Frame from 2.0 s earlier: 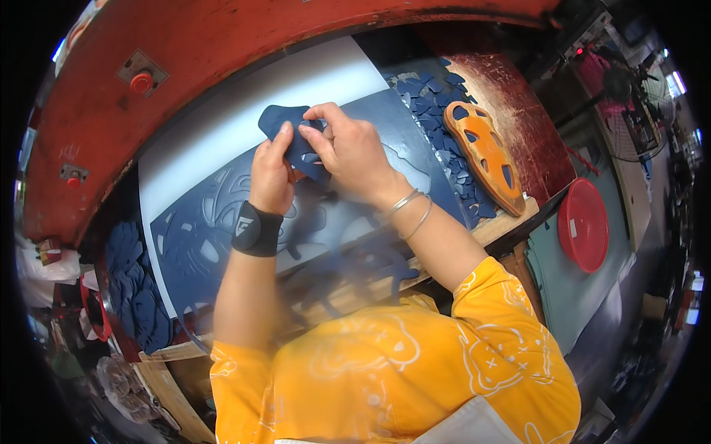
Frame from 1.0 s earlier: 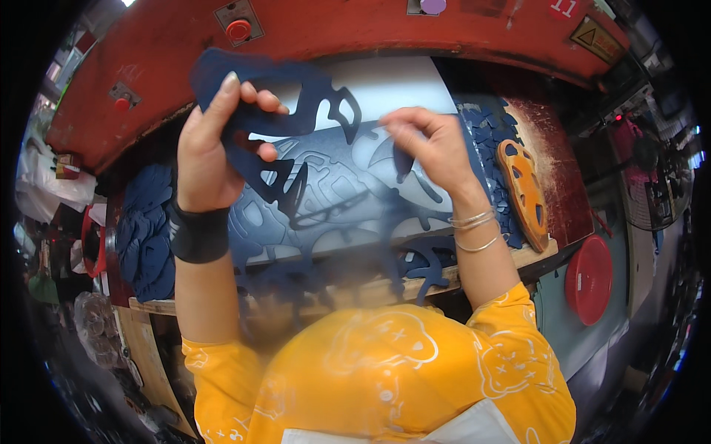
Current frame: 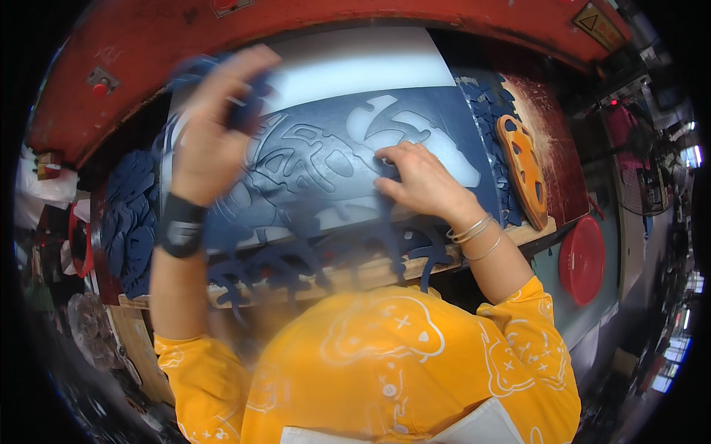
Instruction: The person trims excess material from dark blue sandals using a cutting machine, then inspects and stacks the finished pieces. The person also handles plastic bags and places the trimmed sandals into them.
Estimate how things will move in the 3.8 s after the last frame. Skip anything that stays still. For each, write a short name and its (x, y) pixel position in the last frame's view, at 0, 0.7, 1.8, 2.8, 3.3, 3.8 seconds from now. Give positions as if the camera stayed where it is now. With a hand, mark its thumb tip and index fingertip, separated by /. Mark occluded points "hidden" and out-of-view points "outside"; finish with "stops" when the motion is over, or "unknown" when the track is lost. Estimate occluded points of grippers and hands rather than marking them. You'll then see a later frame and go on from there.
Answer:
stack of dark blue cut sandal uppers: (231, 94) (322, 172) (239, 143) (191, 110) (234, 100) (118, 76)
large dark blue sheet with cutouts: (339, 189) (339, 189) (339, 189) (325, 221) (315, 211) (315, 211)
left hand: (255, 114)/(274, 60) (352, 213)/(347, 164) (239, 141)/(243, 111) (139, 79)/(143, 57) (226, 75)/(226, 48) (76, 80)/(87, 54)
right hand: (383, 177)/(385, 150) (372, 182)/(376, 177) (262, 168)/(283, 118) (328, 114)/(346, 129) (268, 116)/(276, 128) (359, 131)/(353, 113)

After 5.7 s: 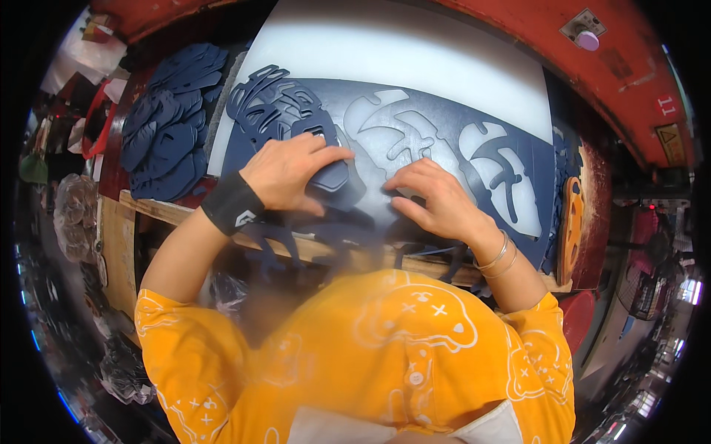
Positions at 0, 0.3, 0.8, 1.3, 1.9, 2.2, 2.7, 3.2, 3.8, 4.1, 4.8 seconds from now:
stack of dark blue cut sandal uppers: (289, 128) (288, 127) (237, 69) (220, 52) outside outside hidden (100, 99) (122, 121) (111, 134) (81, 106)
left hand: (314, 202)/(347, 155) (312, 190)/(343, 154) (239, 74)/(257, 62) (210, 38)/(219, 38) (102, 21)/(111, 18) outside outside (79, 77)/(110, 38) (75, 116)/(84, 73) (93, 102)/(104, 65) (58, 104)/(66, 79)
right hand: (395, 203)/(388, 189) (399, 203)/(391, 192) (275, 115)/(292, 82) (312, 78)/(331, 89) (397, 170)/(406, 162) (261, 55)/(247, 7) (203, 114)/(218, 93) (215, 187)/(234, 178) (224, 149)/(206, 149) (208, 149)/(204, 140) (275, 147)/(279, 133)

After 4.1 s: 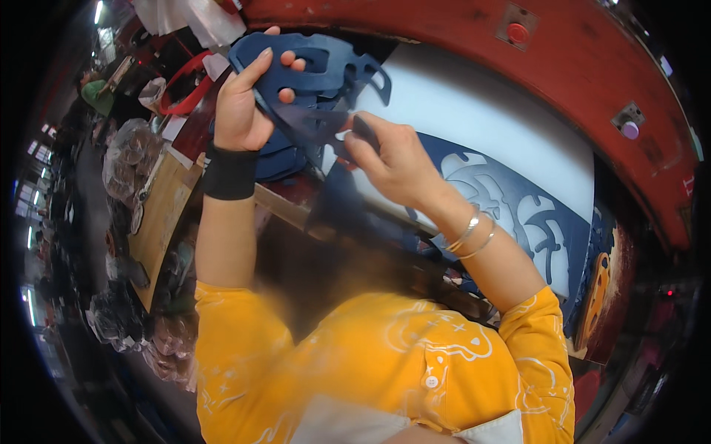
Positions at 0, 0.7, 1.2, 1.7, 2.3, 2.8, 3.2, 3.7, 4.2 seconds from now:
stack of dark blue cut sandal uppers: (309, 83) (215, 52) (253, 75) stops
large dark blue sheet with cutouts: (439, 222) (439, 222) (461, 227) (453, 235) (474, 412) hidden (273, 340) stops
left hand: (260, 51)/(275, 29) (193, 35)/(205, 19) (336, 140)/(335, 109) (393, 159)/(401, 126) (604, 172)/(620, 180) unknown
right hand: (352, 143)/(345, 135) (393, 165)/(398, 156) (575, 276)/(588, 266) (578, 337)/(579, 329) outside unknown

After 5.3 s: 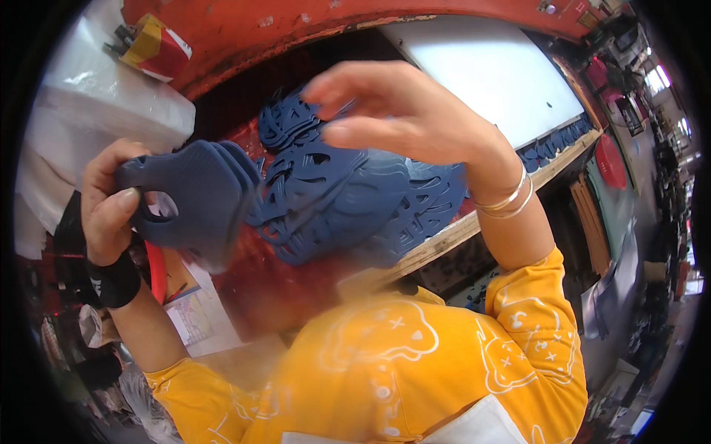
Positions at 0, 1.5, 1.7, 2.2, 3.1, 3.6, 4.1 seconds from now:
stack of dark blue cut sandal uppers: (194, 200) (343, 215) (325, 220) (272, 163) (239, 162) (244, 222) (273, 233)
left hand: (140, 191)/(156, 161) (329, 203)/(364, 157) (309, 205)/(340, 160) (310, 129)/(341, 108) (211, 206)/(177, 180) (231, 305)/(155, 298) (251, 281)/(212, 268)
right hand: (328, 138)/(314, 103) (433, 189)/(433, 184) (434, 189)/(432, 184) (433, 190)/(431, 185) (309, 217)/(286, 123) (256, 243)/(215, 229) (293, 233)/(230, 193)

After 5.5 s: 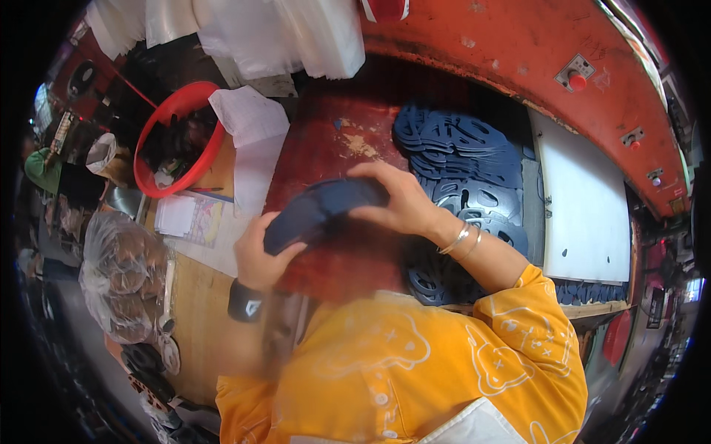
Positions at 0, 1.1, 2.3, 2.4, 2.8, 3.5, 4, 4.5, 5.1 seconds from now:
stack of dark blue cut sandal uppers: (324, 211) (319, 212) (314, 209) (314, 209) (316, 210) (310, 214) (317, 213) (320, 230) (316, 224)
left hand: (300, 243)/(276, 211) (259, 220)/(266, 206) (266, 220)/(267, 207) (269, 220)/(269, 208) (274, 223)/(272, 212) (275, 224)/(271, 213) (283, 228)/(270, 202) (294, 262)/(275, 232) (296, 238)/(290, 221)
right hand: (358, 220)/(352, 172) (360, 159)/(351, 156) (363, 184)/(361, 150) (367, 183)/(361, 149) (369, 190)/(367, 158) (368, 171)/(367, 159) (360, 190)/(359, 164) (377, 225)/(362, 190) (346, 190)/(342, 174)

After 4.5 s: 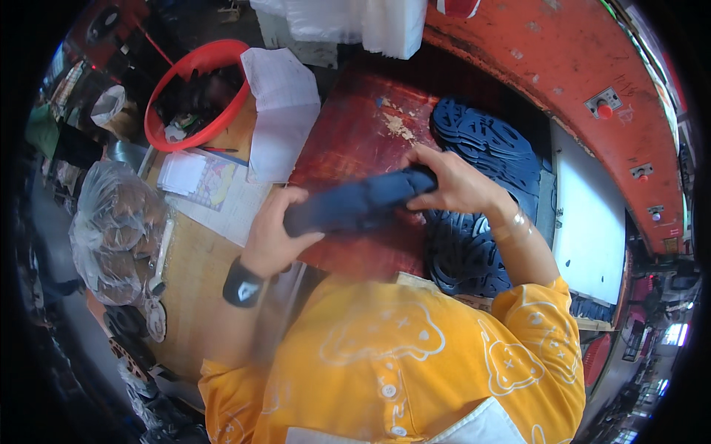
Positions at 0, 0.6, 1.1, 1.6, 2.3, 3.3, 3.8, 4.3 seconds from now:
clear plastic bag: hidden hidden outside outside (135, 354) (178, 414) (173, 397) (184, 405)
left hand: (317, 233)/(302, 199) (323, 209)/(315, 191) outside (214, 21)/(211, 32) (154, 387)/(136, 367) (199, 430)/(172, 432) (185, 381)/(182, 381) (198, 424)/(200, 418)
right hand: (412, 206)/(402, 169) (382, 167)/(377, 151) (473, 176)/(474, 155) (461, 149)/(456, 122) (195, 388)/(174, 381) (161, 398)/(141, 397) (177, 377)/(174, 368) (152, 356)/(156, 355)

